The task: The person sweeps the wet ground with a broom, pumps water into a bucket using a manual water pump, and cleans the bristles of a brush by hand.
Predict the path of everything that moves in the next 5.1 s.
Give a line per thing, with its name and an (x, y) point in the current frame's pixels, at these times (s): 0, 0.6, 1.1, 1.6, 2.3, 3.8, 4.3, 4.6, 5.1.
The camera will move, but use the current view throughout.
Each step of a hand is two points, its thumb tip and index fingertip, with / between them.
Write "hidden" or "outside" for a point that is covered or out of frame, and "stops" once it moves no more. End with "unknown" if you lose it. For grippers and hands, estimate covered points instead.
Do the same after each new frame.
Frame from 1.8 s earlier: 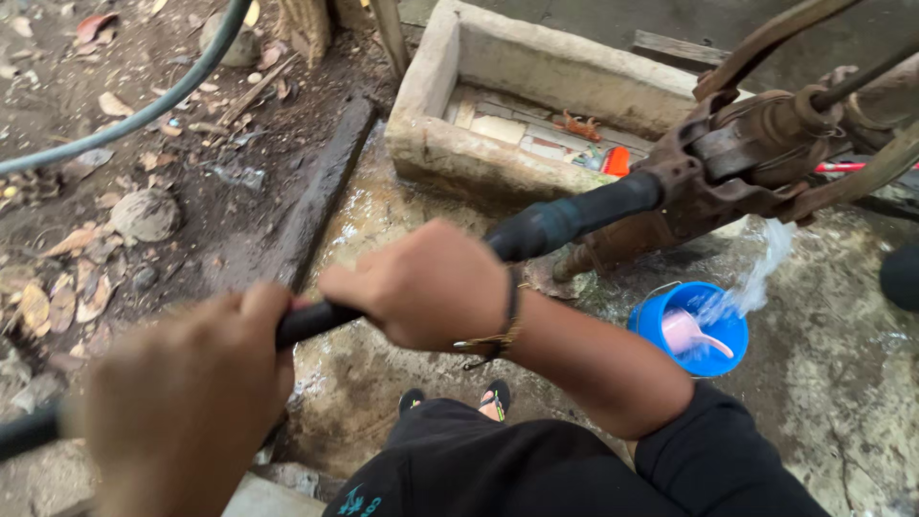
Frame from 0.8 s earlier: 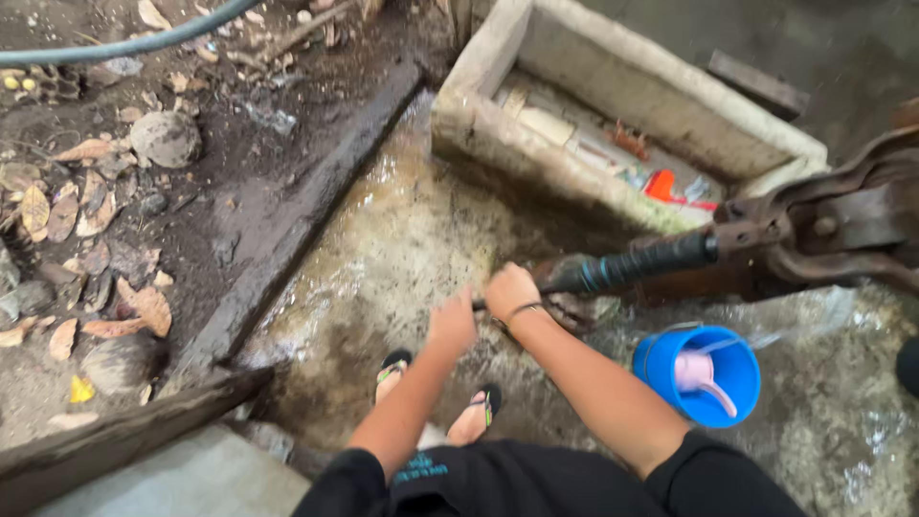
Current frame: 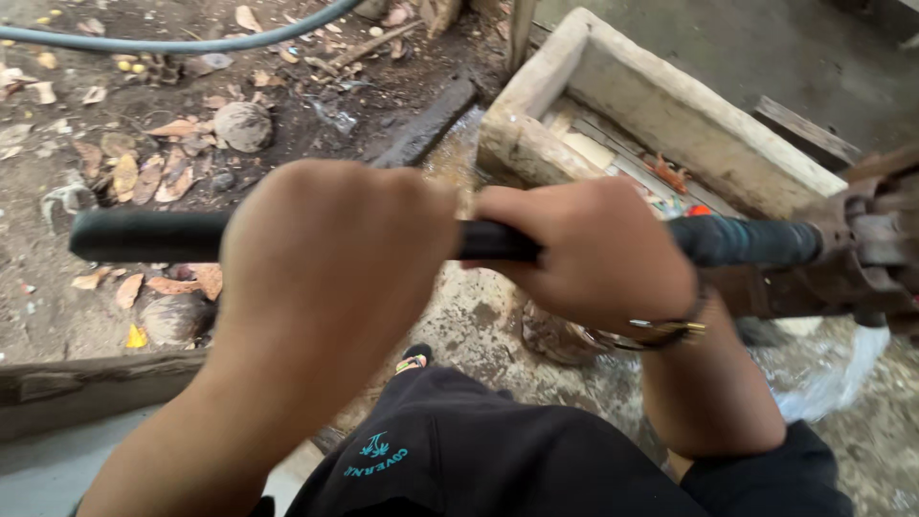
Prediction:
black pump handle with rubber wrap: (495, 240) (591, 340) (615, 321) (579, 281) (571, 324) (584, 329) (598, 314) (577, 298) (606, 296)
left hand: (385, 238)/(373, 264) (430, 359)/(433, 339) (496, 373)/(493, 340) (384, 307)/(385, 286) (438, 346)/(448, 319) (431, 353)/(444, 322) (480, 374)/(477, 323) (438, 326)/(434, 314) (411, 318)/(410, 313)
right hand: (465, 265)/(473, 228) (481, 349)/(447, 322) (551, 328)/(553, 329) (457, 300)/(419, 277) (475, 343)/(464, 333) (480, 340)/(462, 333) (541, 333)/(539, 328) (482, 317)/(465, 306) (474, 299)/(445, 292)

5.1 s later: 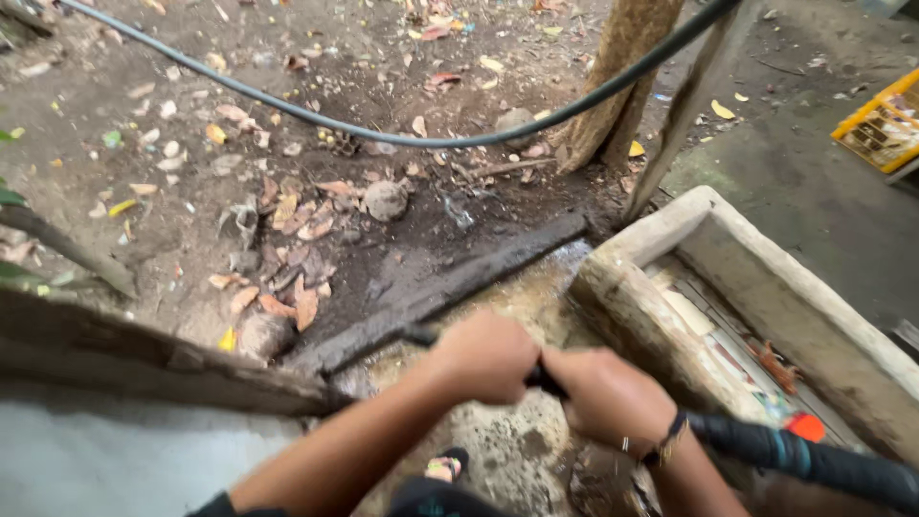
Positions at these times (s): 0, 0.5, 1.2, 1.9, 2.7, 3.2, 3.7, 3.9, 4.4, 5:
black pump handle with rubber wrap: (686, 425) (650, 468) (675, 414) (654, 475) (640, 435) (706, 443) (654, 468) (665, 454) (694, 414) (673, 418)
left hand: (499, 381)/(498, 377) (529, 447)/(552, 430) (504, 385)/(511, 370) (502, 440)/(506, 429) (494, 418)/(498, 405) (493, 392)/(499, 395) (534, 455)/(543, 422) (515, 480)/(536, 426) (504, 373)/(506, 370) (496, 374)/(505, 366)
right hand: (558, 385)/(535, 369) (555, 440)/(547, 434) (557, 371)/(554, 369) (541, 442)/(534, 433) (541, 428)/(531, 412) (545, 404)/(546, 388) (551, 454)/(549, 446) (585, 442)/(588, 438) (560, 392)/(529, 369) (544, 379)/(534, 357)

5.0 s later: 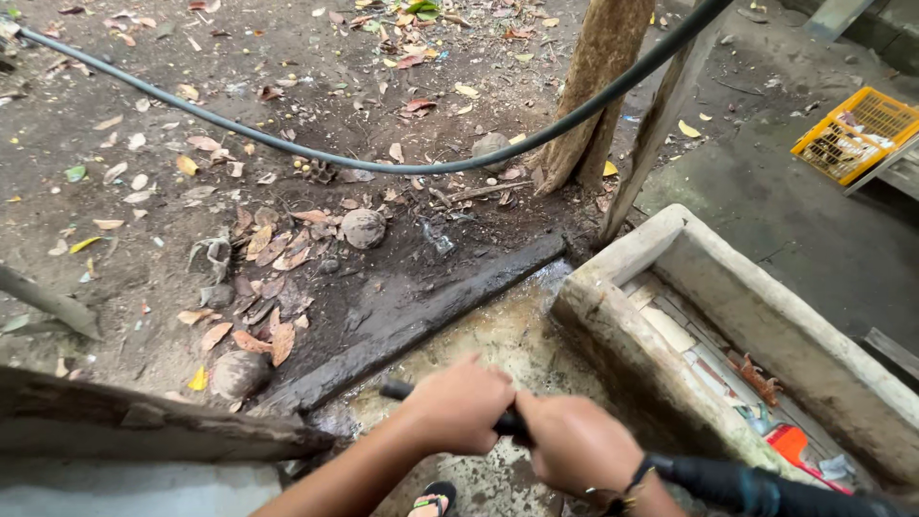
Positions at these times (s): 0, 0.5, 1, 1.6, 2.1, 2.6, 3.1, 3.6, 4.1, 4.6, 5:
black pump handle with rubber wrap: (661, 468) (657, 490) (649, 460) (676, 467) (643, 475) (630, 416) (814, 248) (754, 191) outside outside outside
left hand: (477, 430)/(486, 420) (536, 506)/(544, 448) (490, 437)/(490, 432) (496, 435)/(491, 422) (525, 459)/(519, 454) (494, 391)/(505, 381) (799, 257)/(821, 194) (825, 405)/(829, 375) (837, 406)/(846, 378) (842, 384)/(846, 384) (877, 377)/(873, 375)
right hand: (526, 434)/(514, 410) (573, 475)/(574, 475) (532, 440)/(523, 424) (542, 434)/(538, 420) (559, 460)/(559, 459) (531, 395)/(531, 389) (847, 436)/outside (844, 417)/outside (869, 430)/outside (875, 433)/outside (905, 432)/outside

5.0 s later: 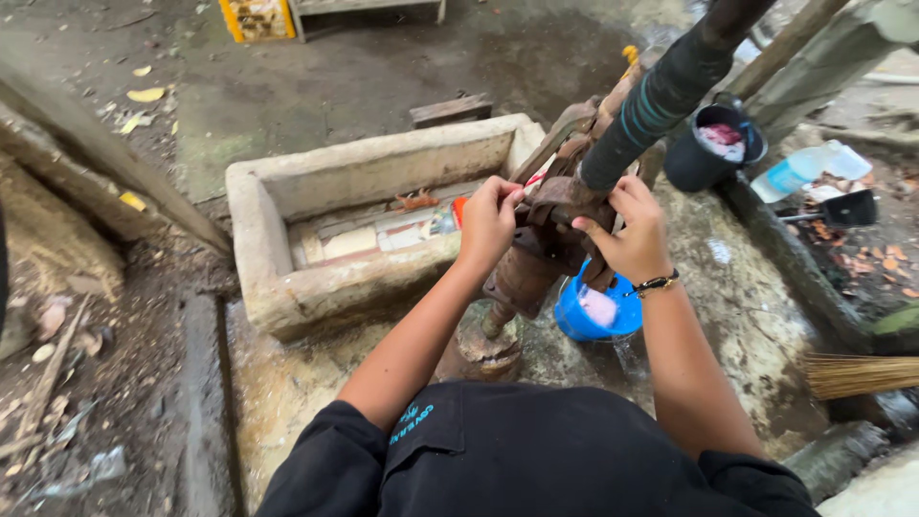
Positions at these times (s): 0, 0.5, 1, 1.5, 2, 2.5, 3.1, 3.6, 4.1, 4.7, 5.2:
black pump handle with rubber wrap: (689, 65) (726, 78) (700, 65) (706, 75) (649, 74) (601, 112) outside (471, 410) (491, 374) (542, 383) (529, 350)
left hand: (519, 190)/(516, 190) (523, 201)/(519, 199) (517, 196)/(515, 191) (537, 218)/(540, 211) (530, 230)/(530, 220) outside outside (383, 513)/(414, 483) (445, 489)/(439, 479) (494, 511)/(477, 465) (494, 466)/(483, 432)
right hand: (574, 221)/(593, 189) (579, 219)/(595, 182) (578, 227)/(603, 201) (583, 228)/(596, 186) (569, 236)/(594, 208) (580, 65)/outside outside (454, 483)/(436, 471) (468, 477)/(465, 466) (498, 473)/(465, 453) (515, 409)/(512, 400)

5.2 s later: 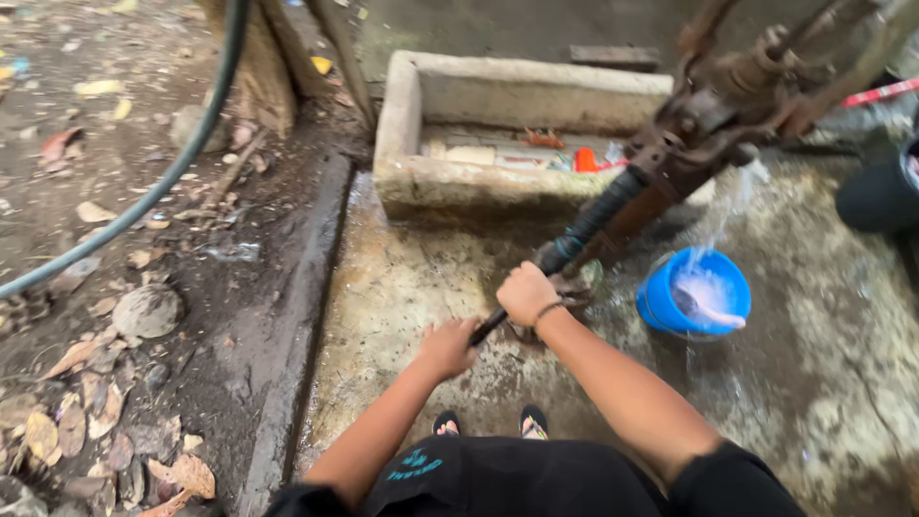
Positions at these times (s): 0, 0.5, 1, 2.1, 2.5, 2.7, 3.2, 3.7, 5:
black pump handle with rubber wrap: (549, 266) (538, 222) (526, 240) (530, 211) (527, 233) (532, 224) (482, 251) (549, 254) (539, 233)
left hand: (475, 349)/(478, 320) (418, 314)/(433, 276) (446, 318)/(447, 289) (425, 298)/(438, 256) (455, 308)/(457, 289) (443, 310)/(445, 301) (432, 303)/(438, 288) (471, 322)/(473, 286) (431, 319)/(426, 306)
right hand: (514, 312)/(515, 304) (425, 263)/(425, 227) (456, 278)/(456, 265) (431, 232)/(424, 213) (469, 274)/(474, 276) (471, 273)/(470, 277) (466, 259)/(409, 216) (493, 306)/(467, 271) (458, 280)/(445, 259)

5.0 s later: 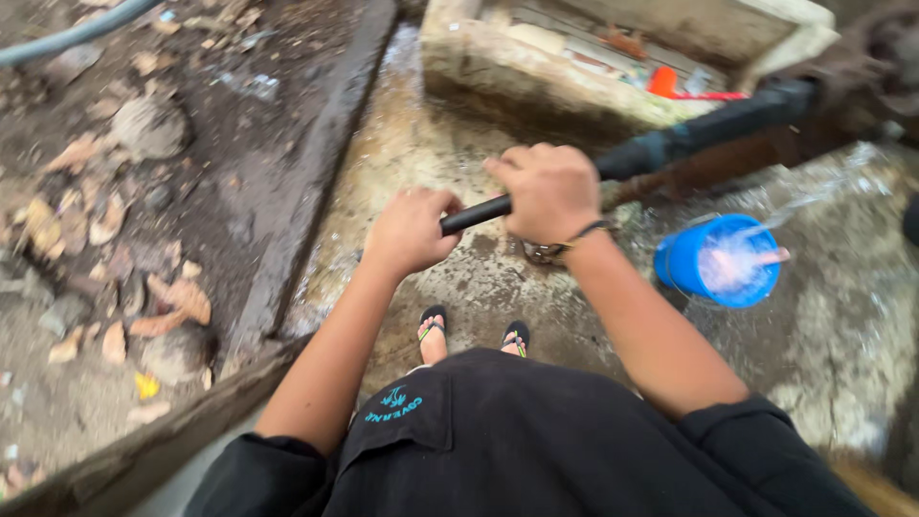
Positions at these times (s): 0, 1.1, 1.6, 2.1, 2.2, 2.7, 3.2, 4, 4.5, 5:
black pump handle with rubber wrap: (600, 169) outside outside outside outside outside outside hidden hidden hidden
long-handled red scrub brush: (718, 96) (718, 96) (718, 96) (718, 96) (718, 96) (855, 99) (880, 110) outside (687, 317) (697, 372)
left hand: (456, 232)/(453, 217) (718, 245)/(733, 236) (693, 220)/(695, 225) (710, 165)/(714, 174) (705, 152)/(709, 162) (672, 160)/(683, 172) (677, 237)/(687, 235) (845, 301)/(818, 279) (706, 325)/(700, 329) (698, 401)/(696, 397)
right hand: (497, 198)/(490, 171) (687, 313)/(694, 296) (728, 175)/(722, 177) (737, 137)/(737, 163) (764, 136)/(758, 145) outside outside outside (837, 279)/(820, 278) (666, 185)/(659, 191)

